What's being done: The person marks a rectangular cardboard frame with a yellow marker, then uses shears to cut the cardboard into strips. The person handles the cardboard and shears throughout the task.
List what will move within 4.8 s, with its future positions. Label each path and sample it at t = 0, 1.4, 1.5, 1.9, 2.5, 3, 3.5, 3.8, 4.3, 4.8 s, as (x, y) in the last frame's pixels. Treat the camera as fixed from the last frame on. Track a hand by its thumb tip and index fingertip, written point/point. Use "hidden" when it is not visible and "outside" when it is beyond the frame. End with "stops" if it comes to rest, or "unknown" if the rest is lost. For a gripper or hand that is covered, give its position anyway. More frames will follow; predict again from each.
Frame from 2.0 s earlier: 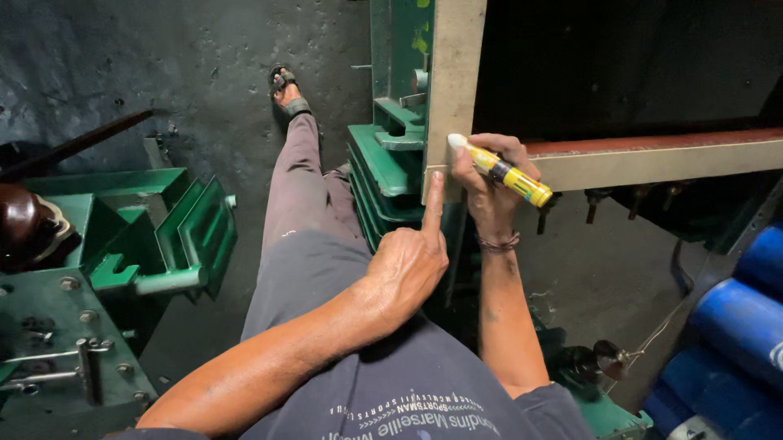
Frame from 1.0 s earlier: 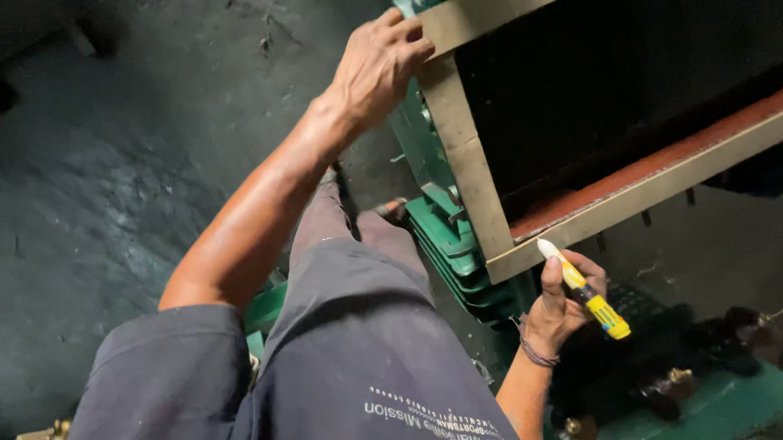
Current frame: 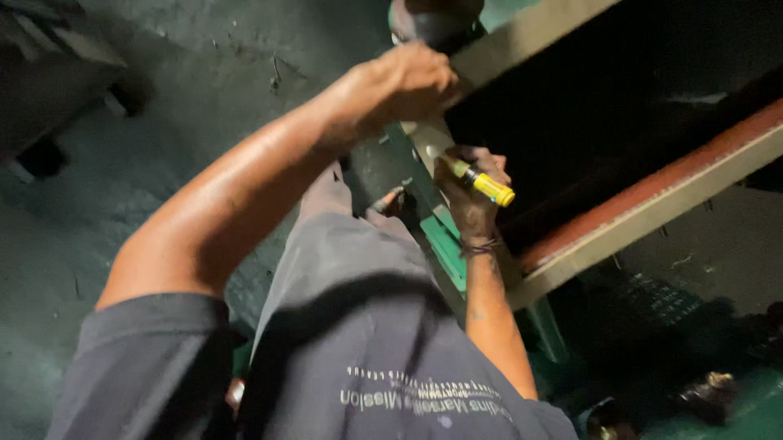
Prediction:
yellow marker with white tip: (475, 177) (444, 184) (451, 182) (436, 200) (498, 236) (509, 249) (523, 247) (511, 239) (456, 157) (478, 148)
left hand: (433, 107)/(433, 95) (437, 118)/(438, 110) (435, 120)/(440, 110) (445, 124)/(439, 119) (357, 155)/(364, 147) (407, 97)/(413, 90) (407, 87)/(412, 78) (391, 100)/(402, 87) (407, 97)/(397, 100) (418, 116)/(413, 117)
right hand: (441, 164)/(451, 158) (421, 157)/(440, 159) (424, 157)/(441, 155) (409, 183)/(427, 178) (470, 210)/(485, 207) (485, 223)/(500, 219) (502, 219)/(513, 217) (486, 213)/(500, 206) (423, 139)/(437, 131) (444, 132)/(455, 126)

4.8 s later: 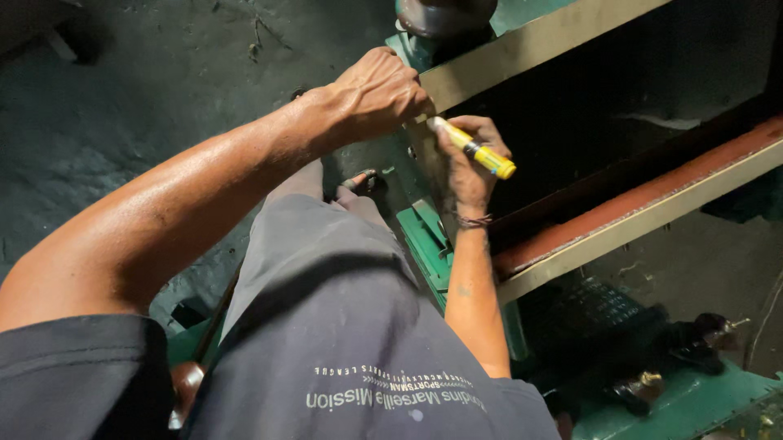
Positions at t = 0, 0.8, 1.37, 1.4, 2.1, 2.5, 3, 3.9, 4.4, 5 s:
yellow marker with white tip: (472, 148) (473, 181) (483, 183) (482, 183) (481, 186) (479, 178) (517, 175) (505, 128) (503, 119) (501, 123)
left hand: (414, 108)/(409, 108) (403, 115)/(414, 103) (403, 117)/(415, 103) (404, 117)/(416, 102) (405, 119)/(415, 104) (404, 121)/(414, 106) (392, 139)/(419, 105) (393, 173)/(425, 110) stops
right hand: (440, 127)/(451, 123) (437, 164)/(454, 155) (448, 162)/(465, 158) (448, 162)/(465, 158) (446, 162)/(464, 158) (444, 157)/(460, 154) (481, 149)/(498, 144) (466, 108)/(483, 103) stops

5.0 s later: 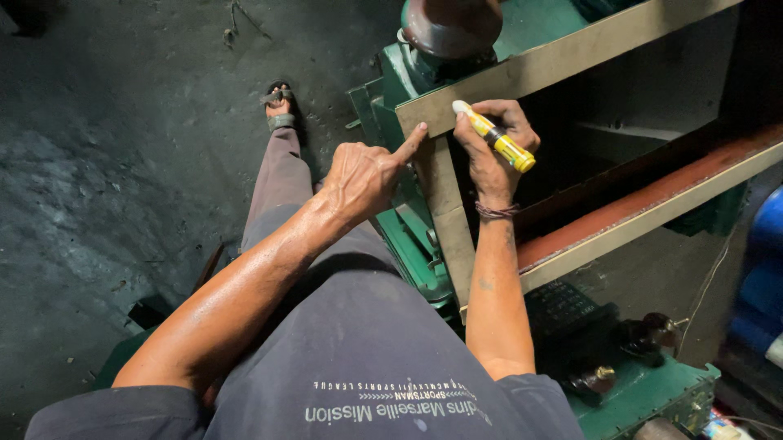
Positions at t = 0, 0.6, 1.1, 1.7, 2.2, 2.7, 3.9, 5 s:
yellow marker with white tip: (494, 136) (493, 139) (497, 138) (594, 363) outside outside (690, 385) outside
left hand: (390, 176)/(423, 120) (386, 170)/(421, 118) (381, 175)/(422, 120) (342, 194)/(334, 192) (302, 224)/(294, 219) (386, 314)/(386, 310) (627, 261)/(627, 259) (771, 129)/(778, 120)
right hand: (459, 114)/(474, 111) (459, 116)/(477, 113) (463, 114)/(478, 112) (606, 341)/(605, 346) outside outside (691, 363)/(690, 365) outside

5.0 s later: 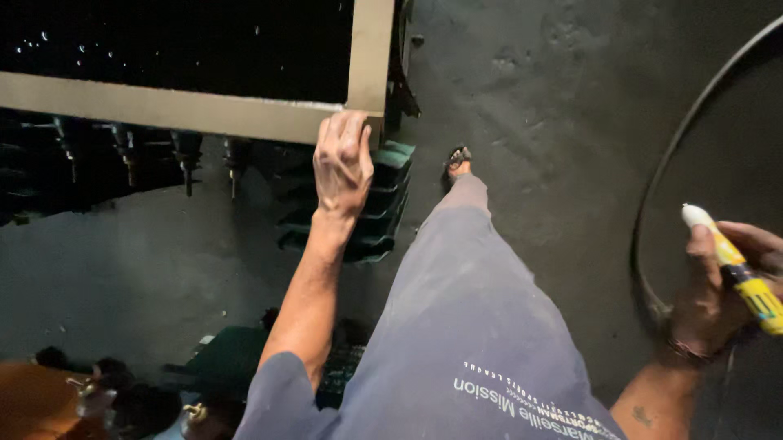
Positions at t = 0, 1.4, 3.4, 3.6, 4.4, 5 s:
yellow marker with white tip: (738, 271) (465, 107) (520, 141) (503, 154) (681, 279) (692, 168)
left hand: (365, 128)/(365, 115) (295, 265)/(289, 265) unknown
right hand: (699, 232)/(717, 232) (429, 109)/(441, 93) (492, 130)/(513, 116) (481, 134)/(499, 127) (658, 261)/(659, 254) (661, 151)/(667, 143)

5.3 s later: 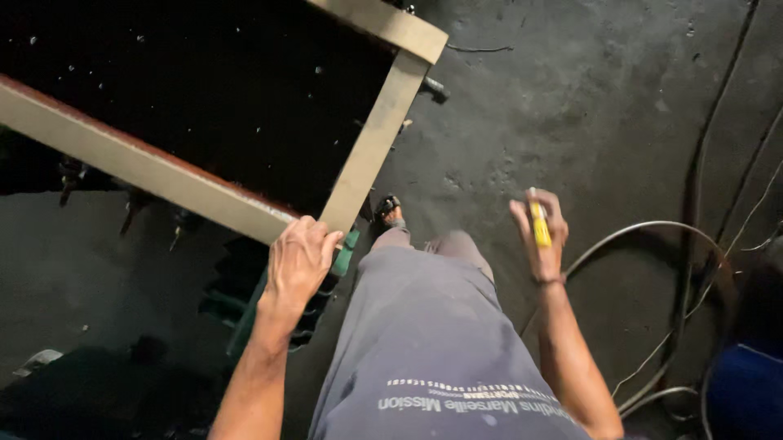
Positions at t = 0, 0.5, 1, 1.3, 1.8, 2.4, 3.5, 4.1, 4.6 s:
yellow marker with white tip: (538, 220) (453, 46) (441, 64) (447, 48) (456, 20) (460, 7) (366, 213) (372, 214) (361, 216)
left hand: (340, 229)/(326, 235) (347, 189)/(343, 194) (397, 123)/(392, 128) (360, 219)/(357, 224) (301, 259)/(304, 265) (303, 247)/(313, 255) (385, 264)/(345, 240) (382, 266)/(341, 240) (379, 272)/(340, 242)
right hand: (514, 204)/(533, 194) (425, 53)/(434, 27) (425, 65)/(418, 51) (423, 53)/(420, 39) (429, 36)/(426, 20) (433, 23)/(427, 5) (344, 224)/(337, 216) (356, 231)/(350, 222) (341, 227)/(334, 218)

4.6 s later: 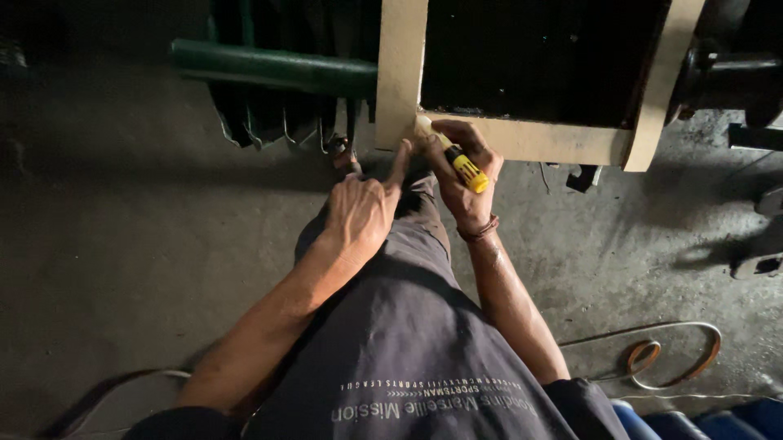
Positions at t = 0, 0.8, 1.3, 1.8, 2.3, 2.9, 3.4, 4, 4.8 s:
yellow marker with white tip: (454, 155) (451, 169) (450, 183) (461, 217) (465, 188) (454, 153) (457, 193) (463, 200) (454, 182)
left hand: (382, 193)/(400, 139) (388, 171)/(401, 137) (396, 153)/(400, 134) (396, 155)/(399, 133) (396, 149)/(399, 130) (404, 151)/(408, 128) (409, 145)/(408, 128) (409, 153)/(408, 130) (405, 153)/(409, 130)
right hand: (432, 138)/(437, 125) (426, 154)/(434, 140) (425, 170)/(429, 157) (441, 202)/(443, 193) (444, 172)/(451, 159) (430, 141)/(440, 128) (437, 180)/(445, 165) (443, 189)/(451, 174) (432, 166)/(440, 153)

